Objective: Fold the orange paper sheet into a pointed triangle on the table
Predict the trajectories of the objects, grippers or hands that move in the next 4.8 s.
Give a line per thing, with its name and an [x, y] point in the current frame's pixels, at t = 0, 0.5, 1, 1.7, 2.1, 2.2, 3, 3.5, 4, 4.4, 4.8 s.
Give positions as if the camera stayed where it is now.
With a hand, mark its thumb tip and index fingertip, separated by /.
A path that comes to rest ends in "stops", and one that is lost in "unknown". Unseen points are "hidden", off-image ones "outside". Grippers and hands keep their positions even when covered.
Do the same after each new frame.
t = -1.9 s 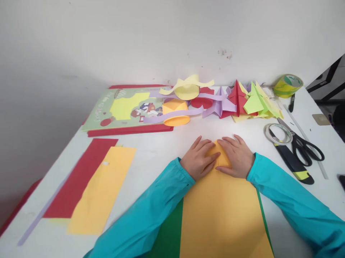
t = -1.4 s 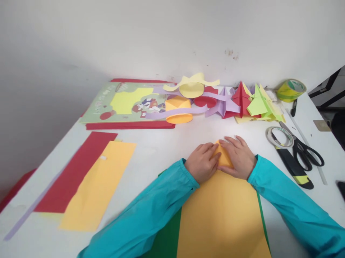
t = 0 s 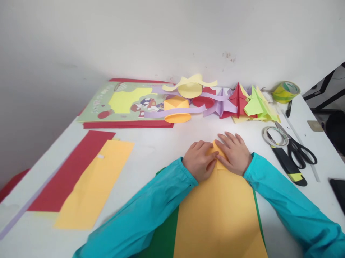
left hand: [215, 159]/[218, 154] [215, 166]/[219, 154] [215, 166]/[219, 153] [216, 169]/[219, 153] [211, 148]/[214, 142] [212, 148]/[215, 142] [213, 148]/[216, 142] [212, 149]/[216, 141] [212, 149]/[215, 140] [213, 149]/[215, 141] [210, 153]/[213, 146]
right hand: [217, 155]/[215, 141] [215, 162]/[215, 141] [214, 163]/[215, 141] [214, 164]/[215, 141] stops

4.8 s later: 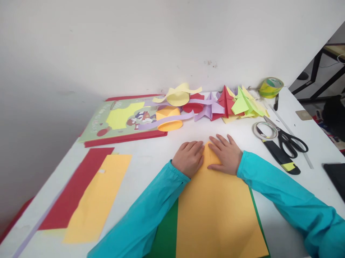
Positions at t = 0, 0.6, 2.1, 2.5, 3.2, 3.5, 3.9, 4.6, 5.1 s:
left hand: [203, 154]/[206, 147] [195, 164]/[199, 156] [168, 182]/[181, 180] [187, 173]/[197, 164] [202, 151]/[208, 147] [201, 154]/[204, 153] [195, 160]/[198, 162] [179, 177]/[184, 180] [175, 180]/[176, 190]

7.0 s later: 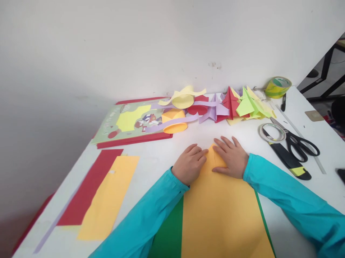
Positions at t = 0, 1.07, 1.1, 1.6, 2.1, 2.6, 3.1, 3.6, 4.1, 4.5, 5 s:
left hand: [203, 158]/[204, 163] [182, 180]/[183, 189] [181, 181]/[183, 189] [180, 188]/[180, 195] [184, 179]/[188, 185] [205, 160]/[206, 163] [208, 156]/[208, 158] [199, 164]/[200, 169] [185, 176]/[188, 183] [181, 180]/[182, 190] [180, 184]/[180, 192]

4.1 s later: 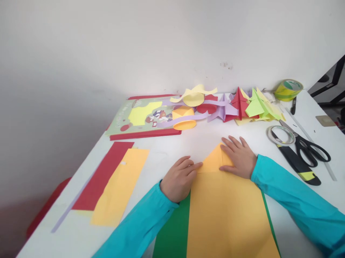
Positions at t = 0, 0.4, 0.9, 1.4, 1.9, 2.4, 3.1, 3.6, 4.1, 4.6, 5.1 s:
left hand: [193, 172]/[195, 179] [190, 176]/[190, 185] [189, 179]/[188, 187] [196, 175]/[201, 180] [221, 161]/[225, 153] [223, 161]/[225, 152] [225, 166]/[225, 153] stops

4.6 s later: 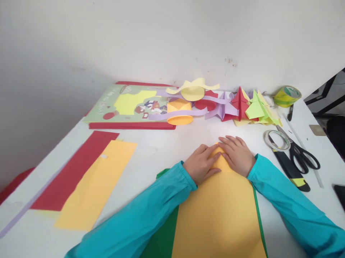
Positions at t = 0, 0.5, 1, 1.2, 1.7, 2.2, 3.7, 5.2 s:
right hand: [223, 152]/[218, 144] [222, 152]/[217, 143] [222, 152]/[217, 143] [222, 152]/[217, 143] [221, 152]/[216, 142] [221, 152]/[217, 143] [223, 151]/[219, 145] [230, 156]/[227, 153]

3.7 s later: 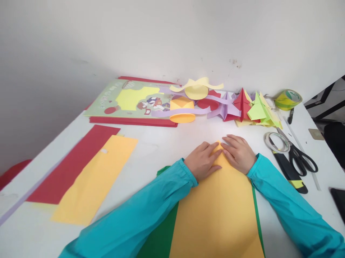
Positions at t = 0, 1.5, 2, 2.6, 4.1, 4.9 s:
large orange paper sheet with pointed top: [217, 208] [217, 208] [216, 206] [216, 207] [216, 191] [215, 191]
left hand: [221, 167]/[221, 150] [220, 166]/[219, 149] [220, 166]/[221, 150] [220, 166]/[221, 150] [217, 151]/[218, 139] [218, 151]/[218, 139]
right hand: [224, 150]/[220, 144] [231, 156]/[228, 152] [223, 148]/[220, 142] [221, 147]/[219, 141] [219, 140]/[218, 132] [230, 149]/[229, 142]

